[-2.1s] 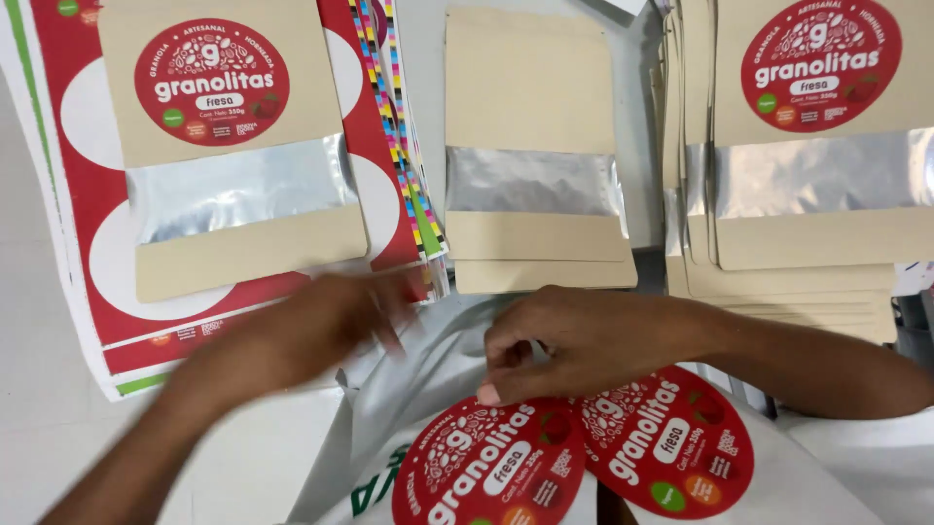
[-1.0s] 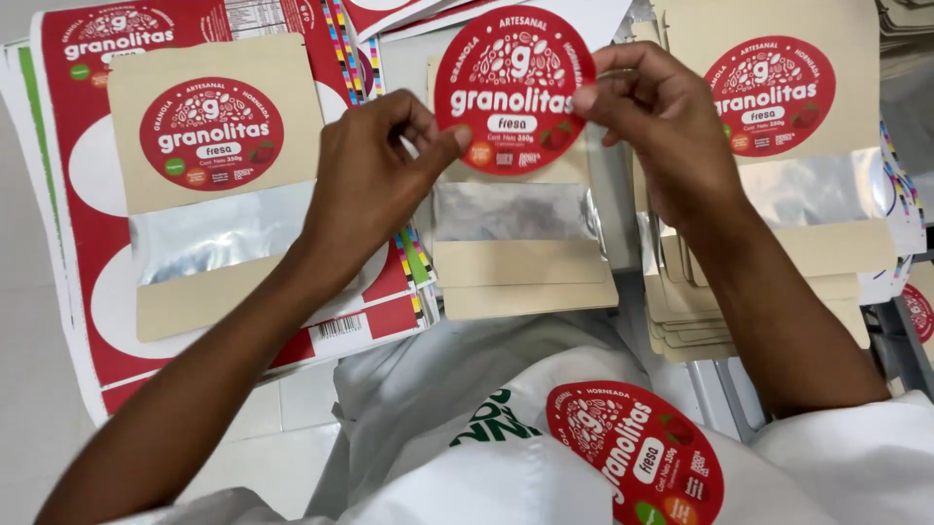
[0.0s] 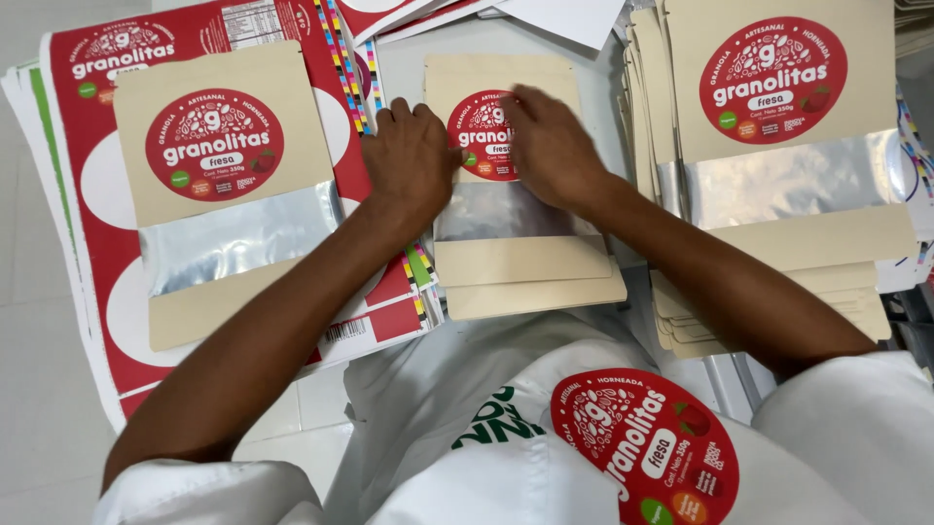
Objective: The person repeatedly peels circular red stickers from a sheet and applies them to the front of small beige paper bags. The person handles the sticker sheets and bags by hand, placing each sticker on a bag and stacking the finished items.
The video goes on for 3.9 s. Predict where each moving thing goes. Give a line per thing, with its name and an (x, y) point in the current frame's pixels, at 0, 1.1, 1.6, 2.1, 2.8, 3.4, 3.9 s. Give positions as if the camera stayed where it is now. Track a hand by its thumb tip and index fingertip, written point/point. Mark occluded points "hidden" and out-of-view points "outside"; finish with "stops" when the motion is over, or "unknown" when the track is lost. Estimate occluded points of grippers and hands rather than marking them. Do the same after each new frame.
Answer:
round red granolitas sticker: (493, 136) (478, 118) (502, 115) hidden hidden hidden hidden
round red granolitas sticker: (645, 449) (645, 449) (645, 449) (650, 461) (605, 121) (487, 137) (476, 151)
beige paper bag with foil window: (511, 175) (484, 165) (501, 169) hidden hidden hidden hidden
left hand: (464, 153)/(421, 131) (433, 124)/(409, 83) (453, 143)/(443, 90) unknown
right hand: (513, 145)/(501, 104) (517, 227)/(548, 159) (516, 226)/(548, 156) (608, 378)/(598, 397) (669, 74)/(671, 70) (518, 107)/(528, 105) (503, 129)/(529, 91)

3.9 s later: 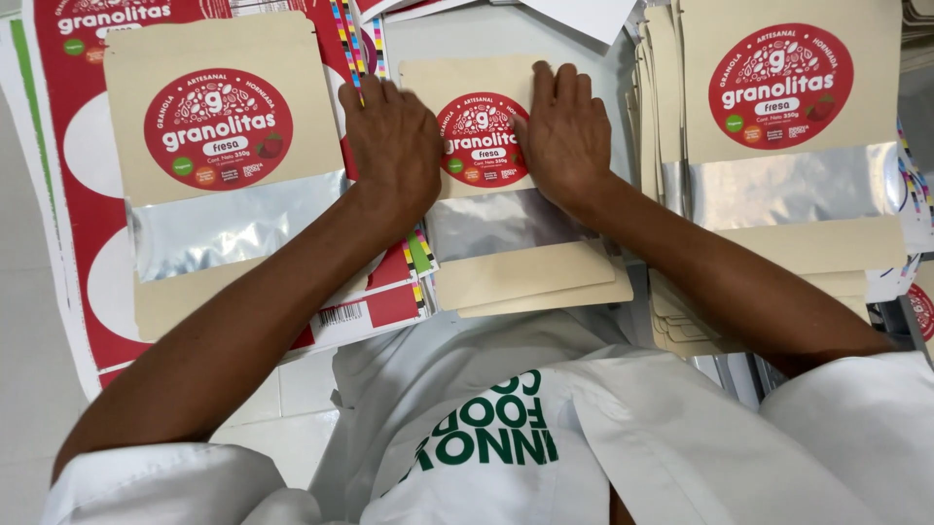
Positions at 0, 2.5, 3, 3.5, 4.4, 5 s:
round red granolitas sticker: (114, 20) hidden outside outside (546, 121) (526, 142)
red sticker sheet with white circles: (226, 182) (179, 206) (202, 227) (212, 208) (195, 191) (195, 191)
right hand: (512, 118)/(541, 82) (238, 56)/(262, 43) (275, 73)/(277, 57) (297, 35)/(298, 1) (581, 125)/(590, 77) (556, 146)/(573, 121)

